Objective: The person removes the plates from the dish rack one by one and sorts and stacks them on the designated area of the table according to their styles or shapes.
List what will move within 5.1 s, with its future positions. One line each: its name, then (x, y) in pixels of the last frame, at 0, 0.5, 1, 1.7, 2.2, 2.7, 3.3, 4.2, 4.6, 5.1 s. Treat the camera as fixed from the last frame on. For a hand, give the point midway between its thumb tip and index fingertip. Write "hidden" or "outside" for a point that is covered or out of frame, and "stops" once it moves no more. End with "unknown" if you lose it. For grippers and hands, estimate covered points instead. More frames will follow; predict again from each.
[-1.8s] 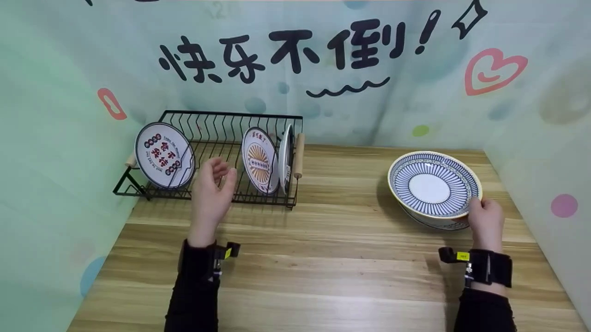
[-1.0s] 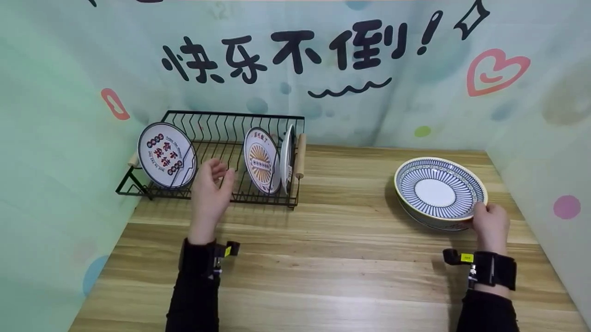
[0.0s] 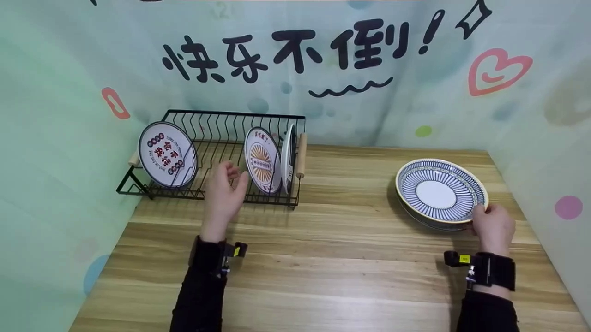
left hand: (238, 161) (239, 161) (241, 161) (245, 159) (247, 155) (246, 151) (248, 154) (251, 162) stops
right hand: (477, 204) (477, 209) (479, 208) (484, 190) (478, 183) (470, 177) (454, 175) (427, 177) (421, 177) (414, 177)

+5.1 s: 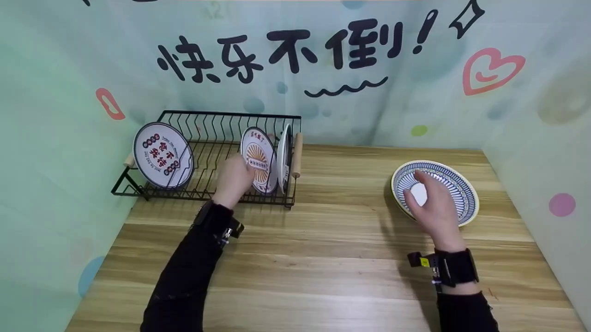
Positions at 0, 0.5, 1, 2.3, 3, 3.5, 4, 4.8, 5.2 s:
white plate with orange sunburst: (259, 161) (259, 161) (257, 158) (241, 131) (242, 123) (258, 131) (273, 141) (300, 157) (314, 165)
left hand: (247, 160) (249, 159) (246, 156) (226, 142) (223, 141) (234, 151) (247, 157) (271, 167) (282, 173)
right hand: (409, 176) (406, 176) (399, 176) (398, 176) (398, 174) (394, 175) (389, 176) (387, 177) (382, 179)

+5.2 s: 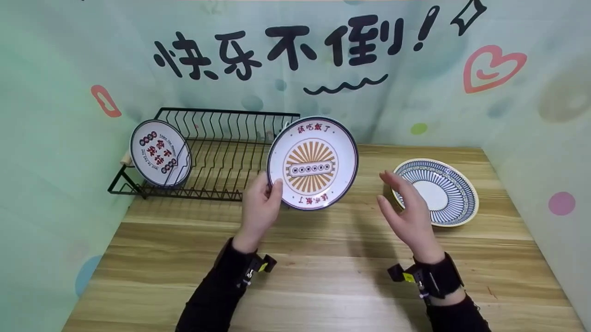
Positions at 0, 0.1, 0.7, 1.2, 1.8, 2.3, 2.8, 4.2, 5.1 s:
white plate with orange sunburst: (313, 163) (315, 166) (328, 178) (338, 186) (342, 191) (343, 191) (346, 190) (359, 182) (355, 191)
left hand: (281, 172) (283, 173) (295, 181) (303, 185) (307, 188) (308, 187) (310, 184) (285, 168) (278, 165)
right hand: (381, 178) (380, 179) (376, 180) (374, 183) (378, 188) (378, 188) (382, 185) (390, 183) (384, 190)

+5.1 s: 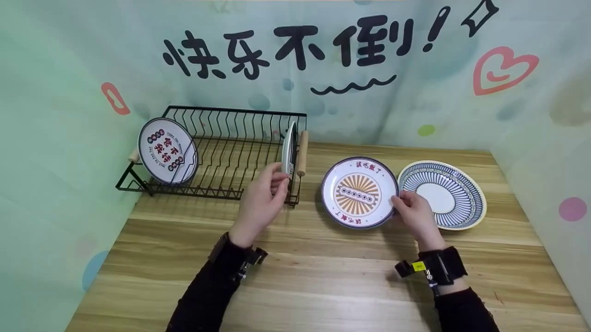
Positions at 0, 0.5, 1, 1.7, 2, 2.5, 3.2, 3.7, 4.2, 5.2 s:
white plate with orange sunburst: (360, 192) (355, 194) (352, 193) (349, 193) stops
left hand: (284, 165) (282, 162) (281, 159) (279, 154) (280, 152) (279, 148) (280, 148) (283, 151) (286, 155) (287, 161)
right hand: (390, 192) (385, 192) (381, 190) (376, 193) (375, 193) (377, 191) (377, 193) (379, 196) (381, 193) (380, 185)

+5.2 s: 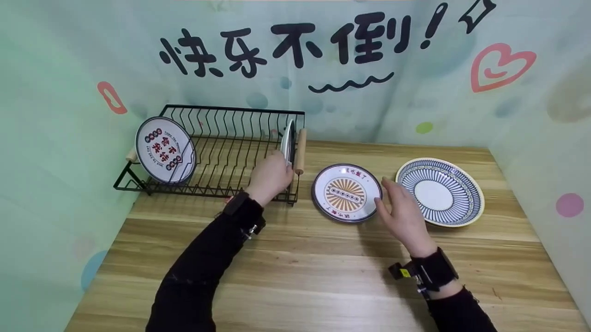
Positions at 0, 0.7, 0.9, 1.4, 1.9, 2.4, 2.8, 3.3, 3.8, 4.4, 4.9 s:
white plate with dark green and red rim: (288, 153) (288, 153) (287, 153) (287, 149) (282, 139) (277, 128) (277, 126) (288, 132) (302, 144) (313, 153) (327, 164)
left hand: (285, 159) (283, 158) (282, 157) (278, 152) (271, 147) (262, 139) (261, 139) (269, 148) (281, 156) (291, 162) (302, 169)
right hand: (378, 183) (374, 180) (372, 180) (368, 179) (368, 178) (370, 176) (374, 175) (374, 172) (375, 169) stops

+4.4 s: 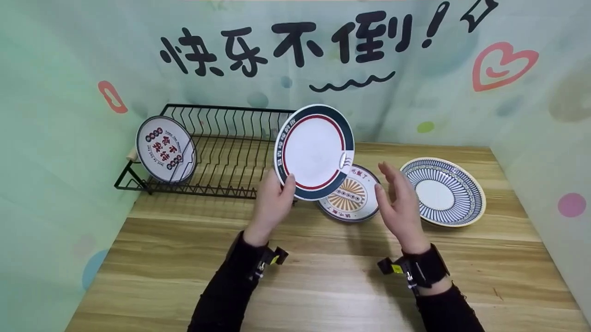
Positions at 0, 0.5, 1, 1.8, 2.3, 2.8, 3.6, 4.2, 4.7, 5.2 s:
white plate with dark green and red rim: (314, 152) (328, 163) (335, 170) (341, 179) (343, 182) (342, 183) (342, 184) (351, 177) (361, 172) (362, 172)
left hand: (291, 162) (302, 169) (307, 171) (313, 179) (313, 181) (312, 180) (312, 178) (311, 177) (301, 169) (291, 164)
right hand: (379, 168) (378, 168) (378, 168) (379, 169) (382, 169) (381, 173) (380, 175) (390, 171) (399, 168) (399, 169)

